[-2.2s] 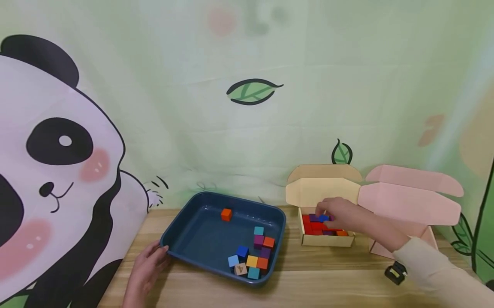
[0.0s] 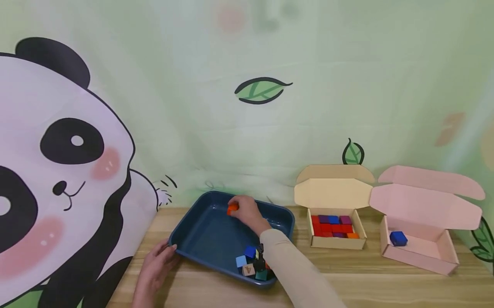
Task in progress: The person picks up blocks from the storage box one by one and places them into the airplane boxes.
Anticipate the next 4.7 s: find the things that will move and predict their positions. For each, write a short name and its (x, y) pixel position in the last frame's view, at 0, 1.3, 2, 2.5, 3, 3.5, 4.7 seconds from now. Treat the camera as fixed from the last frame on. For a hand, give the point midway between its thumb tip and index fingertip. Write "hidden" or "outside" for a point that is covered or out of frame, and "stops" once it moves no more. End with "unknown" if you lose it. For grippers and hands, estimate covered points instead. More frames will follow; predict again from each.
orange cube block: (232, 209) (290, 211) (323, 209) (355, 211) (384, 219) (409, 225) (389, 242)
right hand: (228, 204) (283, 205) (314, 204) (343, 207) (368, 215) (390, 222) (373, 237)

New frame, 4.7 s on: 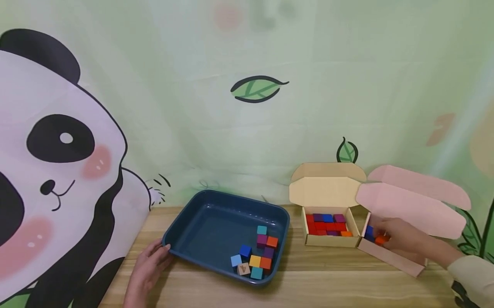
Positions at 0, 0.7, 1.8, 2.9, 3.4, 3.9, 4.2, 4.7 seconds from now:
teal cube block: (262, 230) (262, 230) (262, 230) (262, 232) (260, 224) (257, 215) (260, 213) (271, 210)
right hand: (365, 235) (367, 230) (259, 211) (252, 222) (250, 221) (251, 211) (253, 210) (262, 206)

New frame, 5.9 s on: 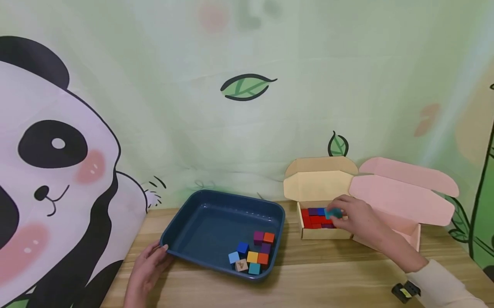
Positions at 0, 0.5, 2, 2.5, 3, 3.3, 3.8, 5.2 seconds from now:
teal cube block: (333, 213) (362, 215) (369, 230) stops
purple cube block: (259, 237) (259, 237) (259, 237) (259, 237) (259, 237) (259, 237) (259, 237) (253, 225)
right hand: (320, 211) (344, 212) (352, 218) (354, 217) (330, 211) (294, 217) (251, 222) (249, 222)

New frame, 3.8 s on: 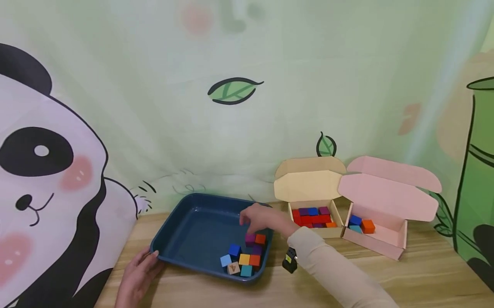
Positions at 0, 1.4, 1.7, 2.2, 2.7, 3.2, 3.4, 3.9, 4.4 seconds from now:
purple cube block: (250, 239) (244, 227) (247, 225) (253, 222) (276, 218) (298, 214) (307, 213) (329, 204) (350, 200)
right hand: (242, 224) (241, 224) (243, 222) (247, 218) (269, 213) (288, 209) (296, 209) (317, 203) (336, 200)

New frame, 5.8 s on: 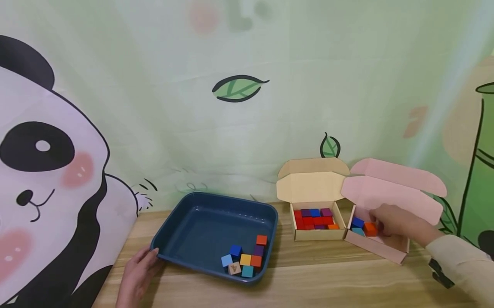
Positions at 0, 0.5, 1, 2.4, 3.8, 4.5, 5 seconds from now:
dark blue cube block: (236, 252) (236, 252) (236, 252) (236, 251) (231, 228) (262, 219) (292, 214)
right hand: (364, 224) (359, 225) (339, 211) (228, 242) (228, 225) (255, 215) (283, 209)

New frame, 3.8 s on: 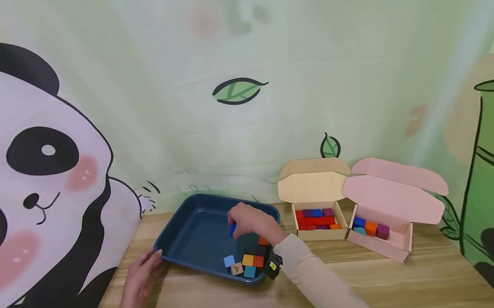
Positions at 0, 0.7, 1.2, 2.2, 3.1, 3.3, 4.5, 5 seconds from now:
dark blue cube block: (233, 228) (264, 220) (293, 214) (329, 207) (376, 229) (372, 230) (375, 235) (375, 235)
right hand: (230, 226) (257, 215) (284, 210) (318, 204) (361, 223) (360, 224) (337, 213) (289, 216)

